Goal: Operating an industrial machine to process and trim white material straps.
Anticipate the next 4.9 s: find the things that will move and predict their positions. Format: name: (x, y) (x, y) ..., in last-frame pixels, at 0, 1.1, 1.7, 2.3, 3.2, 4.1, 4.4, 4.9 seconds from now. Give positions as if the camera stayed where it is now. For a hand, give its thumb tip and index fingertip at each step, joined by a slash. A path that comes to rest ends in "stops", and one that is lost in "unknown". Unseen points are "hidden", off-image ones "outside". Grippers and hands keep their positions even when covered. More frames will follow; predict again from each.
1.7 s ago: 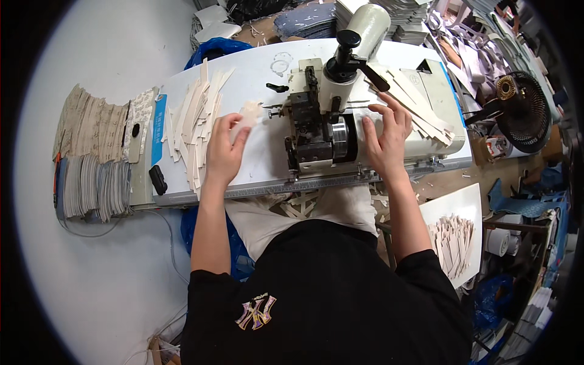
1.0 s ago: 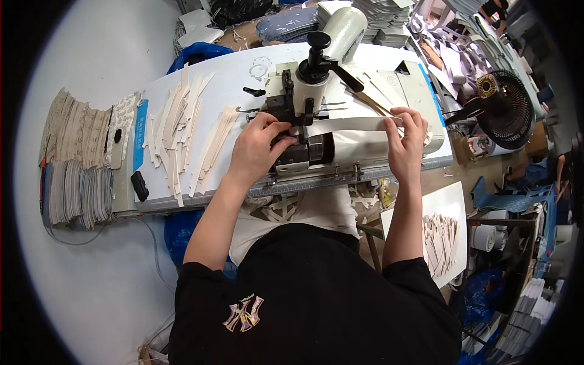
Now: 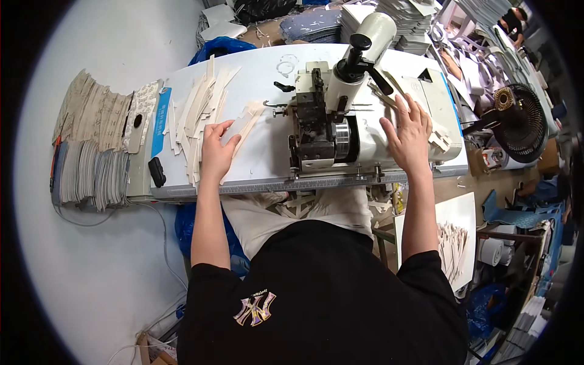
white strap: (235, 127) (395, 110) hidden hidden hidden hidden hidden hidden
white strap: hidden hidden (241, 126) (284, 134) (410, 98) (408, 104) hidden hidden
white strap: hidden hidden hidden hidden hidden (253, 121) (279, 134) (342, 128)
left hand: (235, 135)/(226, 120) (307, 134)/(301, 123) (235, 138)/(226, 133) (289, 139)/(289, 126) (262, 136)/(258, 125) (246, 137)/(239, 119) (275, 147)/(269, 124) (318, 139)/(314, 122)
right hand: (386, 120)/(397, 98) (426, 120)/(429, 119) (392, 111)/(402, 93) (353, 136)/(357, 118) (449, 106)/(451, 110) (368, 129)/(375, 110) (358, 134)/(361, 119) (371, 124)/(377, 123)

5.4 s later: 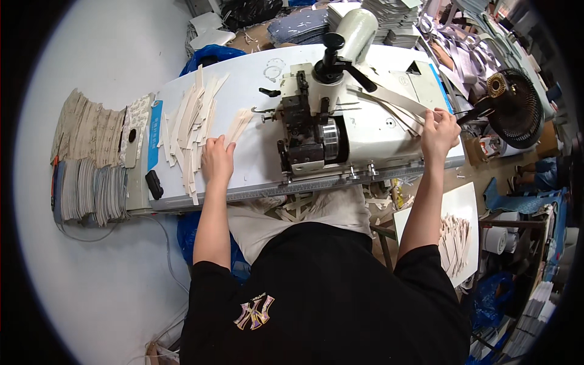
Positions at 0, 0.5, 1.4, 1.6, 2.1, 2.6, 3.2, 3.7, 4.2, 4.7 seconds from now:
white strap: (235, 130) (241, 132) (392, 104) (384, 104) hidden hidden hidden hidden hidden hidden
white strap: hidden hidden hidden (228, 136) (251, 134) (314, 131) (385, 99) hidden hidden hidden
white strap: hidden hidden hidden hidden hidden hidden (228, 137) (236, 133) (303, 132) (399, 96)
white strap: hidden hidden hidden hidden hidden hidden hidden hidden (226, 147) (247, 143)
left hand: (229, 143)/(221, 136) (230, 146)/(224, 134) (249, 132)/(243, 122) (224, 151)/(215, 144) (243, 147)/(234, 134) (302, 140)/(298, 125) (224, 153)/(215, 146) (231, 150)/(226, 139) (296, 141)/(294, 126) (240, 132)/(235, 125)
right hand: (425, 110)/(432, 111) (373, 115)/(380, 106) (425, 115)/(427, 117) (420, 112)/(426, 116) (363, 119)/(367, 107) (348, 121)/(353, 114) (419, 108)/(423, 110) (371, 115)/(378, 100) (338, 124)/(343, 115) (427, 114)/(430, 114)

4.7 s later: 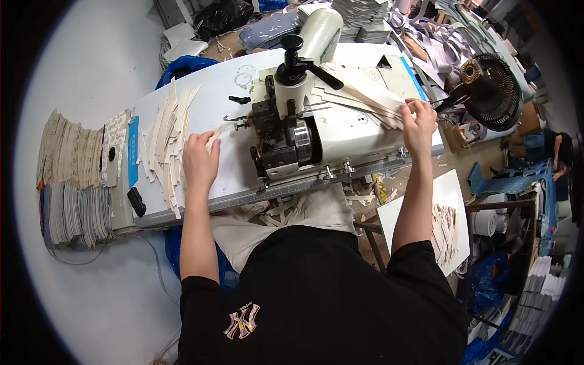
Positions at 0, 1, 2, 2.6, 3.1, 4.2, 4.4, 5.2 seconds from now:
white strap: (222, 151) (264, 140) (360, 91) hidden hidden hidden hidden hidden
white strap: hidden hidden (208, 152) (292, 135) (358, 130) (291, 133) (352, 117) hidden
left hand: (216, 141)/(211, 135) (259, 149)/(254, 134) (203, 162)/(199, 155) (284, 142)/(275, 130) (267, 150)/(264, 149) (276, 143)/(274, 124) (269, 147)/(267, 129) (183, 128)/(166, 117)
right hand: (402, 106)/(405, 106) (309, 126)/(312, 117) (376, 105)/(384, 95) (318, 124)/(324, 119) (395, 140)/(403, 143) (326, 120)/(330, 114) (389, 115)/(389, 113) (346, 111)/(356, 95)

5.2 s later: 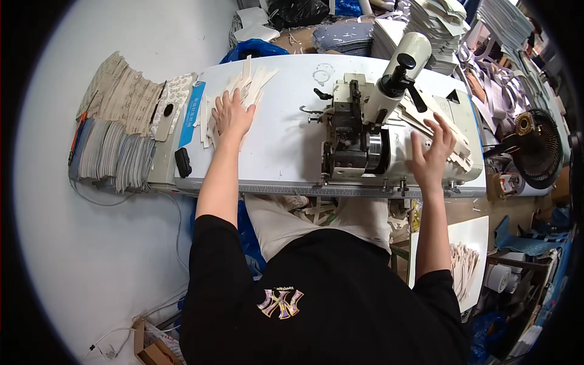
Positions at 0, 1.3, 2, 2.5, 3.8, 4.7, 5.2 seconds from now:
pile of white straps: (234, 105) (260, 128) stops
white strap: hidden (294, 115) (334, 142) (414, 141) hidden hidden hidden
white strap: hidden hidden (236, 175) (236, 175) (222, 165) (336, 180) (333, 177)
left hand: (250, 107)/(235, 91) (277, 49)/(275, 43) (349, 151)/(349, 135) (353, 150)/(349, 135) (231, 187)/(216, 171) (273, 182)/(275, 192) (310, 179)/(306, 167)
right hand: (415, 135)/(427, 122) (409, 142)/(416, 133) (377, 144)/(382, 138) (450, 150)/(449, 157) (424, 148)/(431, 141) (370, 185)/(362, 183) (362, 173)/(361, 181)

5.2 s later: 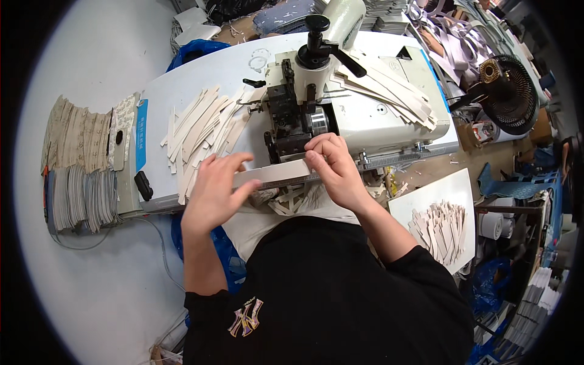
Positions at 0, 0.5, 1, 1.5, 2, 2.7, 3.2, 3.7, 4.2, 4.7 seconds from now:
white strap: (265, 174) (257, 131) (336, 114) (401, 83) hidden hidden hidden hidden hidden hidden
white strap: hidden hidden hidden hidden hidden (188, 118) (263, 129) (383, 85) (398, 83) hidden
left hand: (255, 176)/(249, 163) (282, 135)/(277, 121) (293, 132)/(288, 119) (192, 141)/(184, 136) (202, 114)/(198, 111) (199, 107)/(196, 102) (292, 133)/(284, 120) (285, 126)/(279, 118) (210, 136)/(203, 124) (254, 145)/(249, 126)
right hand: (309, 156)/(311, 164) (332, 119)/(336, 117) (376, 106)/(381, 106) (431, 99)/(438, 101) (376, 106)/(386, 96) (351, 120)/(358, 108) (325, 118)/(329, 108) (408, 100)/(409, 97) (424, 102)/(437, 101) (349, 116)/(353, 106)

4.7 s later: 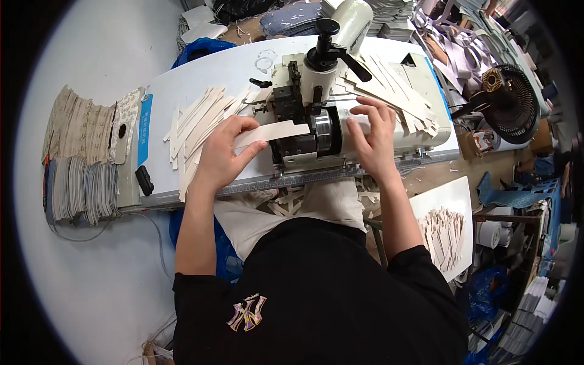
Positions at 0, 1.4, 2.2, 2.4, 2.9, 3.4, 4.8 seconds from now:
white strap: (266, 132) (389, 87) hidden hidden hidden hidden hidden
white strap: hidden (210, 115) (334, 116) (370, 113) (384, 98) (363, 124) hidden
left hand: (258, 144)/(254, 126) (208, 128)/(201, 120) (292, 133)/(287, 119) (284, 129)/(278, 118) (224, 133)/(221, 130) (221, 137)/(217, 133) (208, 125)/(200, 116)
right hand: (352, 120)/(357, 110) (409, 108)/(420, 102) (377, 112)/(379, 111) (409, 115)/(408, 117) (426, 117)/(426, 119) (398, 158)/(396, 155) (381, 101)/(384, 82)

